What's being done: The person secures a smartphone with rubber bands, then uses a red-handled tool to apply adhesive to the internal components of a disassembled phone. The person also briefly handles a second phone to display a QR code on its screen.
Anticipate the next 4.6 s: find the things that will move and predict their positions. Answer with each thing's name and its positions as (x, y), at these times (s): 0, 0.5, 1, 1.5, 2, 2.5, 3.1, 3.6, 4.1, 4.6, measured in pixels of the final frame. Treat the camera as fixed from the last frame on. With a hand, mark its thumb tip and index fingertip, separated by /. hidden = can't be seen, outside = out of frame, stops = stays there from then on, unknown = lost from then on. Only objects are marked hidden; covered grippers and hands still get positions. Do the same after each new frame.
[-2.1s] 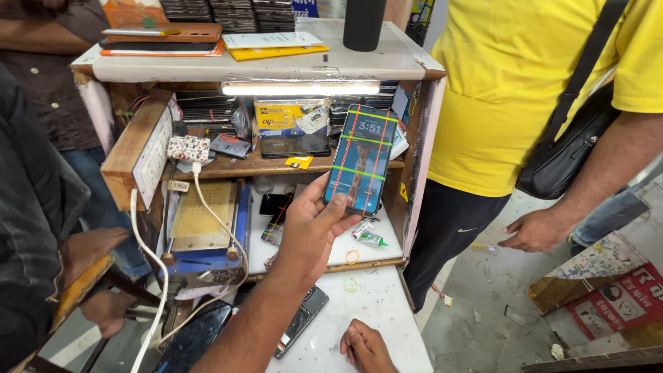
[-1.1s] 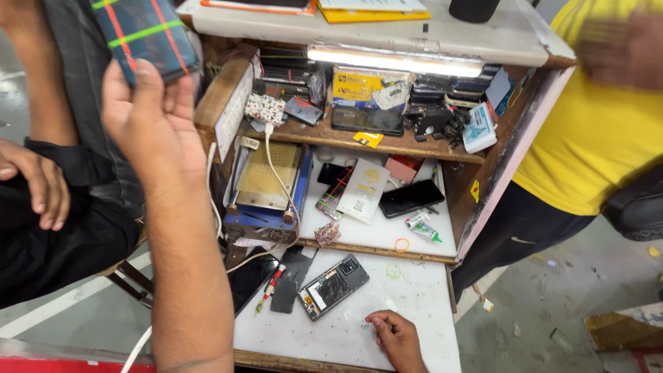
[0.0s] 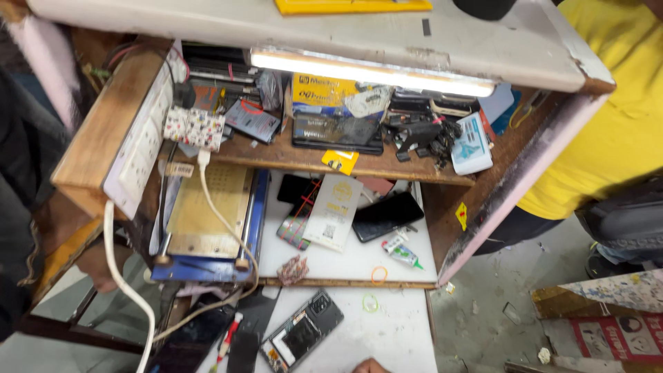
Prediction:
black square pad: (243, 352) (243, 352) (243, 352) (243, 352) (243, 352) (247, 369) (220, 359) (263, 295) stops

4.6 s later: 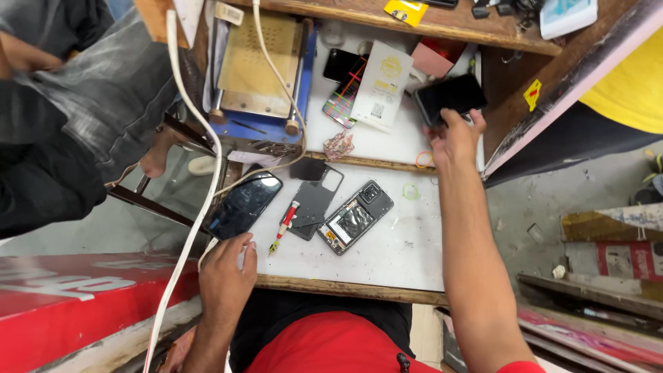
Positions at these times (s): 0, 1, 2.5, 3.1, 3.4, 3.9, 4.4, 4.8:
smartphone in a black case: (450, 99) (457, 236) (453, 242) (436, 241) (433, 244) (432, 250) stops
small red-handled screwdriver: (285, 226) (304, 223) (318, 238) (306, 246) (357, 284) (387, 290) (390, 290) (401, 290)
left hand: (254, 244)/(250, 234) (306, 231)/(285, 203) (320, 241)/(323, 224) (315, 249)/(316, 235) (358, 285)/(368, 264) (388, 299)/(401, 264) (393, 297)/(404, 262) (398, 296)/(417, 259)
right hand: (443, 105)/(474, 99) (457, 253)/(450, 233) (455, 256)/(447, 232) (435, 281)/(444, 230) (426, 278)/(437, 231) (437, 269)/(433, 240) (424, 278)/(432, 241) (423, 285)/(432, 241)

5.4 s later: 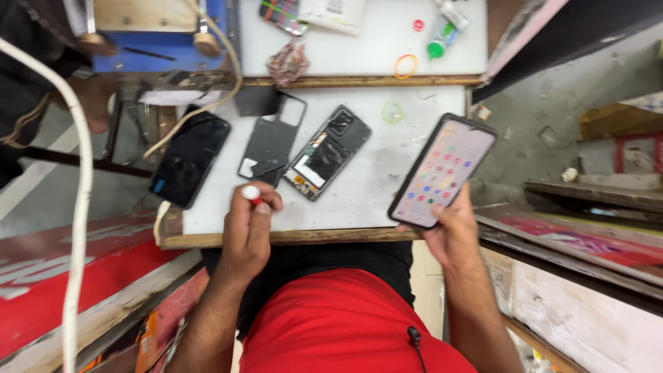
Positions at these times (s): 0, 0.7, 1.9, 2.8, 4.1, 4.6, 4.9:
smartphone in a black case: (442, 172) (435, 156) (433, 159) (438, 156) (442, 159) (460, 117) (455, 117)
small red-handled screwdriver: (255, 198) (262, 166) (259, 214) stops
small black phone speaker cover: (269, 171) hidden (267, 156) (246, 141) (267, 155) (260, 161) (258, 161)
left hand: (269, 203)/(272, 186) (269, 167)/(258, 150) (257, 162)/(256, 152) (249, 150)/(255, 143) (253, 170)/(249, 166) (246, 177)/(243, 172) (245, 178)/(240, 173)
right hand: (432, 205)/(442, 164) (441, 183)/(431, 147) (431, 193)/(433, 148) (436, 191)/(434, 144) (477, 131)/(459, 115) (485, 73)/(465, 62) (473, 75)/(459, 65)

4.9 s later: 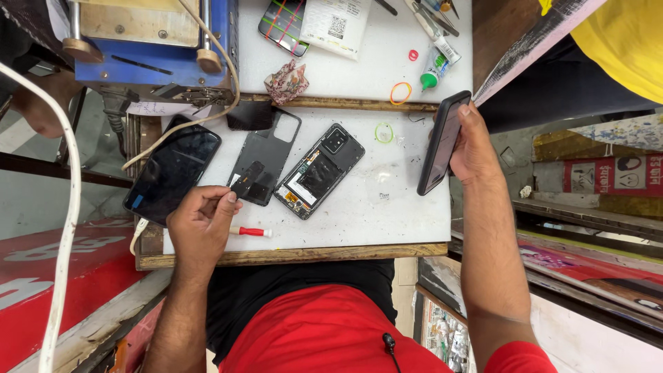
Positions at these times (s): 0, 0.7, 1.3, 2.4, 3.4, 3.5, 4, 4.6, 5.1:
smartphone in a black case: (443, 143) (447, 143) (442, 147) (418, 155) stops
small black phone speaker cover: (249, 178) (248, 177) (248, 176) (302, 234) (293, 226) (303, 218) (290, 228) (258, 234) (282, 224)
left hand: (234, 196)/(229, 190) (235, 195)/(230, 189) (235, 193)/(230, 189) (276, 240)/(278, 224) (270, 237)/(267, 237) (275, 244)/(271, 246) (280, 239)/(277, 230) (260, 244)/(255, 247) (293, 247)/(272, 215)
right hand: (462, 106)/(447, 94) (462, 101)/(445, 108) (466, 92)/(429, 111) (320, 244)/(314, 226) (304, 238)/(304, 221) (310, 233)/(310, 215) (304, 240)/(305, 223) (279, 240)/(274, 231) (304, 234)/(297, 217)

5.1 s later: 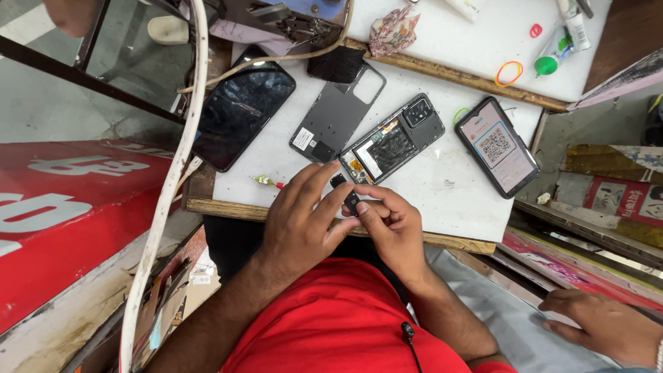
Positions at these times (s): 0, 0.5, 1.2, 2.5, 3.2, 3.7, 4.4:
small black phone speaker cover: (346, 194) (355, 177) stops
left hand: (356, 220)/(346, 183) (361, 202)/(354, 173) (362, 198)/(353, 168) (365, 199)/(357, 170) (366, 197)/(358, 168) (360, 187)/(358, 165) (342, 193)/(349, 172)
right hand: (363, 207)/(358, 188) (406, 186)/(404, 171) (388, 203)/(377, 186) (388, 208)/(379, 185) (386, 211)/(374, 189) (389, 207)/(379, 185) (380, 208)/(370, 187)

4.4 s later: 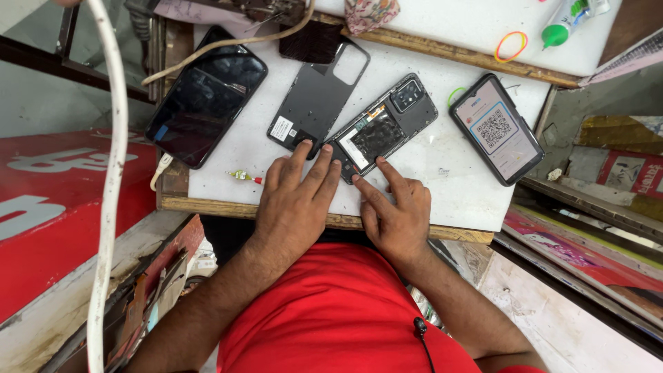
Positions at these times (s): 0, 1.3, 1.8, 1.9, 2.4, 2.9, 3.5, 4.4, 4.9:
disassembled phone with exposed battery: (381, 126) (392, 132) (389, 138) (393, 138) (410, 155) (420, 166) (363, 148) stops
smartphone in a black case: (496, 130) (496, 130) (496, 130) (496, 130) (496, 130) (496, 130) (490, 129) (527, 98) outside
small black phone speaker cover: (343, 166) hidden (364, 184) (367, 186) (380, 209) (377, 213) (342, 209) (346, 214) (346, 213)
left hand: (327, 186)/(333, 163) (372, 176)/(373, 142) (353, 179)/(351, 144) (355, 181)/(356, 152) (361, 203)/(369, 180) (358, 212)/(368, 188) (331, 211)/(339, 186) (336, 217)/(343, 189) (334, 220)/(342, 188)
right hand: (369, 200)/(356, 179) (367, 200)/(371, 181) (376, 204)/(384, 189) (376, 203)/(385, 190) (404, 210)/(416, 166) (394, 217)/(397, 186) (476, 164)/(532, 97) (489, 123)/(603, 90) outside

